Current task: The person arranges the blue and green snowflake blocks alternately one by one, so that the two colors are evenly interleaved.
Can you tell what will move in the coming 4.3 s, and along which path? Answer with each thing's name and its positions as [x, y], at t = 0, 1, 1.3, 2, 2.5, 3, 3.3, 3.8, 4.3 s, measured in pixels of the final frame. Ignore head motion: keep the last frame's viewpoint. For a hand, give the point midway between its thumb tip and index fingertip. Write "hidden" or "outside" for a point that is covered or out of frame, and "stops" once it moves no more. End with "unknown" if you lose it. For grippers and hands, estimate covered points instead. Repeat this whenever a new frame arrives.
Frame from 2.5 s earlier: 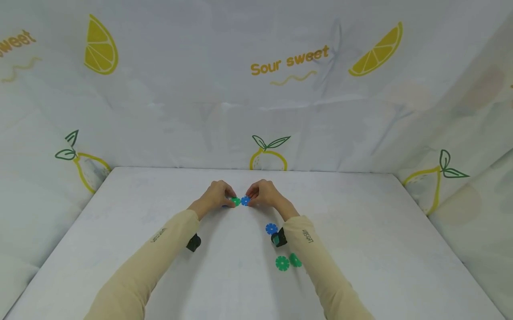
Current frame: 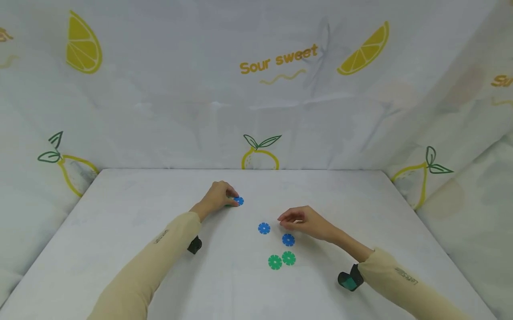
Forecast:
green snowflake block: [289, 258] [289, 258] [290, 260] [292, 264] [289, 251] [281, 230] [274, 220] [262, 210] [256, 205]
right hand: [287, 225] [294, 259] [297, 263] [298, 267] [296, 254] [288, 232] [281, 221] [269, 211] [262, 206]

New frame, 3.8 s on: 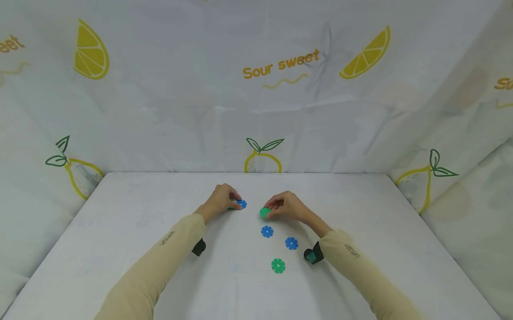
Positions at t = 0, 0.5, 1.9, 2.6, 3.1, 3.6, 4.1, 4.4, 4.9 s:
green snowflake block: [265, 213] [259, 208] [252, 204] stops
left hand: [247, 205] [247, 205] [247, 205] [247, 206] [248, 206] [248, 206] [252, 205] [256, 204] [258, 206]
right hand: [272, 214] [265, 209] [261, 204] [260, 205] [259, 205] [260, 205] [262, 201] [272, 198] [289, 209]

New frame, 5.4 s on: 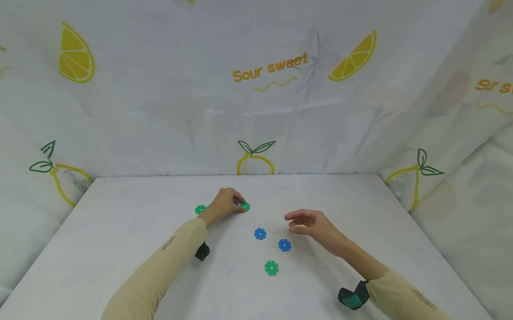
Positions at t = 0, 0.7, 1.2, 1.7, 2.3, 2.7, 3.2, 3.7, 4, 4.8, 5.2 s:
blue snowflake block: [285, 245] [285, 245] [285, 245] [284, 245] [283, 246] [283, 242] [279, 233] [273, 222] [269, 212] [259, 206] [257, 207]
right hand: [293, 224] [299, 250] [300, 248] [292, 246] [289, 247] [290, 245] [284, 235] [280, 224] [276, 214] [266, 206] [263, 206]

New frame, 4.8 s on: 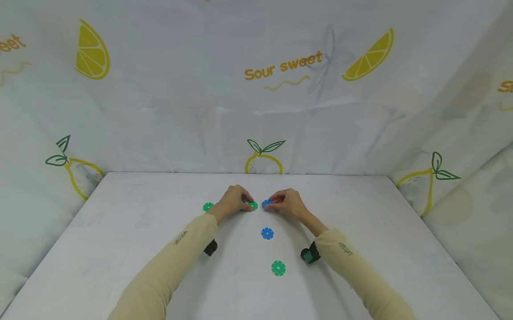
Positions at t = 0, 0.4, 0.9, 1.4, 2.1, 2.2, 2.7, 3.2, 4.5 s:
right hand: [274, 205] [271, 206] [270, 206] [273, 205] [272, 206] [272, 206] [273, 206] [280, 214] [289, 267]

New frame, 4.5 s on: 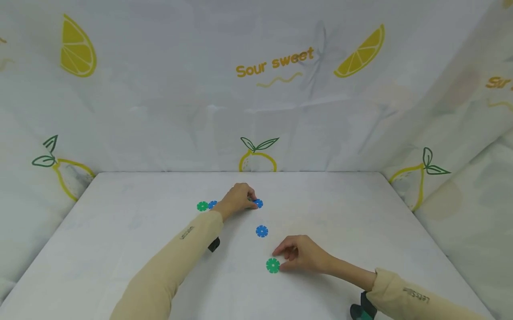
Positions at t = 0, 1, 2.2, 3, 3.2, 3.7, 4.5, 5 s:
green snowflake block: [273, 265] [273, 266] [283, 252] [288, 229] [285, 224] [282, 214] [271, 203] [270, 203]
right hand: [283, 264] [279, 268] [292, 254] [297, 230] [295, 225] [291, 215] [280, 203] [279, 203]

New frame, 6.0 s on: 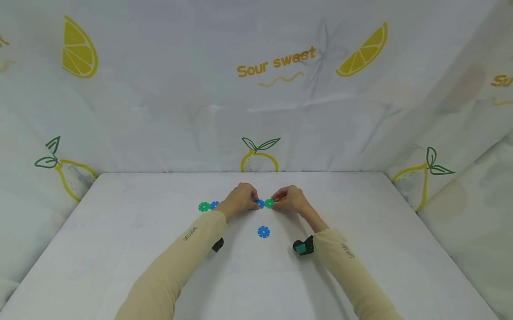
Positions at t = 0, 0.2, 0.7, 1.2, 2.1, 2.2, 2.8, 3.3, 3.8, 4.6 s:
blue snowflake block: [264, 232] [264, 232] [264, 232] [264, 232] [264, 232] [264, 232] [264, 233] [264, 234] [267, 231] [288, 211]
left hand: [264, 205] [265, 205] [266, 204] [273, 204] stops
right hand: [279, 203] [279, 204] [280, 203] [283, 205] [279, 238] [277, 236] [272, 233] [270, 235] [274, 232] [297, 212]

